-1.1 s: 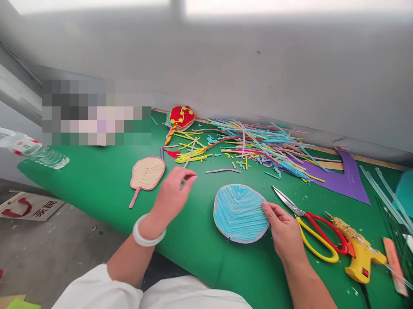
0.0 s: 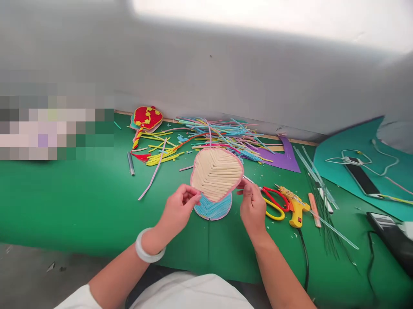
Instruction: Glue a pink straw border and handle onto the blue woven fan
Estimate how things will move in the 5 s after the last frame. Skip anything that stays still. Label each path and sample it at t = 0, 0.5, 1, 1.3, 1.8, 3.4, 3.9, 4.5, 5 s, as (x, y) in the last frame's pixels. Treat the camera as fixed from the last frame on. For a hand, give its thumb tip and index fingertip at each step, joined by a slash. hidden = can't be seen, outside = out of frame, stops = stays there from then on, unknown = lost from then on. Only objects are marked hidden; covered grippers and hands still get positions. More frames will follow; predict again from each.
beige and yellow fan with pink handle: (217, 173) (215, 186) (209, 188) (208, 188) (207, 190) (190, 212) (200, 195) (199, 194) (127, 177)
left hand: (203, 195)/(196, 195) (190, 181)/(196, 187) (194, 188)/(199, 189) (188, 182)/(195, 192) (192, 185)/(194, 180) unknown
right hand: (246, 184)/(236, 178) (227, 188)/(222, 182) (222, 191)/(217, 184) (221, 192)/(216, 186) (219, 193)/(215, 188) (209, 204)/(205, 198) (219, 193)/(216, 192) (235, 184)/(216, 191) (245, 182)/(242, 181)

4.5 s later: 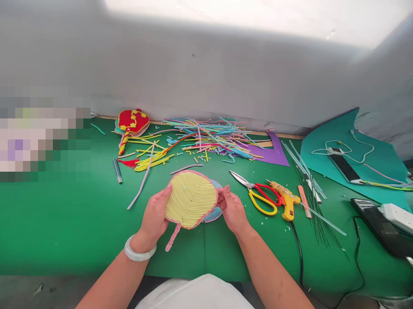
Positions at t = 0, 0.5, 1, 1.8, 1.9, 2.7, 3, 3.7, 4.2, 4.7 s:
round blue and yellow woven fan: (216, 211) (216, 211) (216, 211) (205, 199) (204, 198) (202, 201) (202, 201) (200, 198) (203, 193) (205, 188)
beige and yellow fan with pink handle: (190, 199) (111, 188) (100, 198) stops
left hand: (174, 186)/(183, 185) (93, 189)/(95, 192) (109, 195)/(68, 188) (190, 177)/(187, 182) (190, 175)/(191, 181) (194, 180)/(196, 185) (195, 180)/(197, 185) (191, 177)/(194, 183) (190, 174)/(197, 178) (196, 180)/(199, 186)
right hand: (227, 185)/(208, 193) (237, 182)/(235, 180) (231, 192)/(228, 190) (219, 191)/(219, 192) (219, 189)/(219, 191) (220, 185)/(214, 190) (219, 187)/(215, 192) (227, 181)/(212, 186) (221, 185)/(216, 187) (226, 182)/(220, 181)

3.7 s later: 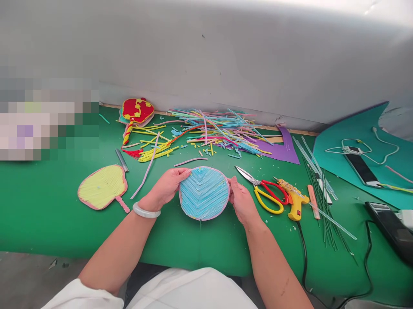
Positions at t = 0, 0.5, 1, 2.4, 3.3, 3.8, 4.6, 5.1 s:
round blue and yellow woven fan: (204, 193) (207, 188) (210, 182) (207, 175) (210, 174) (209, 174) (213, 171) (212, 170)
left hand: (195, 170)/(198, 176) (194, 167)/(200, 172) (200, 174)/(203, 180) (197, 169)/(201, 174) (198, 170)/(202, 176) (197, 170)/(200, 177) (204, 179)/(204, 175) (204, 178)/(203, 173)
right hand: (232, 176)/(217, 180) (226, 180)/(220, 181) (232, 177)/(225, 175) (222, 183)/(218, 182) (223, 181)/(219, 180) (223, 181)/(218, 180) (226, 179)/(223, 178) (225, 179)/(223, 176)

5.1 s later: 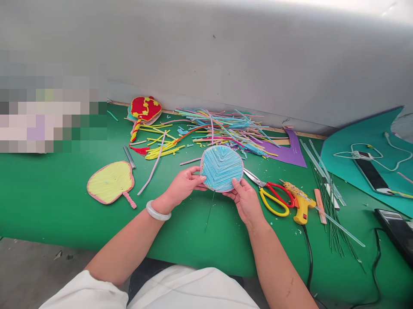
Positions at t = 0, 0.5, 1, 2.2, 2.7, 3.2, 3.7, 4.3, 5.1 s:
round blue and yellow woven fan: (221, 169) (219, 171) (223, 168) (214, 167) (216, 166) (216, 169) (215, 169) (214, 170) (218, 161)
left hand: (211, 177)/(209, 172) (205, 169)/(202, 173) (205, 169)/(203, 169) (209, 175)/(212, 170) (207, 173)/(210, 167) (206, 173)/(210, 168) (200, 167)/(205, 166) (197, 163)/(201, 163) (213, 178)/(215, 173)
right hand: (232, 179)/(229, 176) (230, 180)/(230, 177) (233, 180)/(233, 175) (238, 184)/(234, 178) (230, 182)/(227, 179) (242, 177)/(228, 179) (235, 178)/(228, 178) (227, 183)/(221, 180) (214, 196)/(209, 180)

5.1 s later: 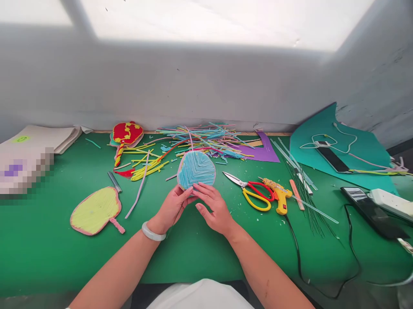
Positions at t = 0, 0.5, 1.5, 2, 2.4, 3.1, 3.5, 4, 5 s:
round blue and yellow woven fan: (196, 171) (210, 182) (205, 181) (202, 178) (200, 178) (198, 178) (187, 169) (192, 177) (194, 185)
left hand: (194, 188)/(196, 182) (209, 202)/(211, 195) (199, 194)/(203, 185) (194, 188)/(200, 185) (195, 189)/(199, 186) (196, 190)/(199, 187) (185, 181)/(187, 179) (190, 186)/(193, 186) (189, 184)/(193, 185)
right hand: (197, 204)/(190, 190) (203, 201)/(198, 185) (231, 180)/(229, 170) (218, 182)/(214, 179) (231, 178)/(213, 180) (220, 181)/(209, 183) (214, 183)/(211, 185) (213, 184)/(213, 186) (156, 201)/(150, 199)

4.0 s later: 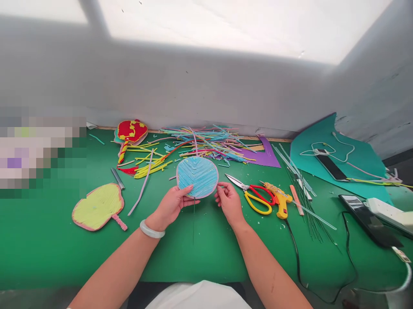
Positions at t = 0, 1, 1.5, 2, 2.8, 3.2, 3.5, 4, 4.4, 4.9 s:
round blue and yellow woven fan: (197, 178) (198, 186) (197, 180) (197, 175) (185, 164) (190, 166) stops
long pale pink straw: (145, 184) (145, 184) (149, 182) (172, 126) (216, 195) (220, 194) stops
right hand: (217, 185)/(216, 187) (161, 199)/(154, 197) (143, 200)/(141, 203) (169, 174)/(136, 157) (204, 191)/(202, 190) stops

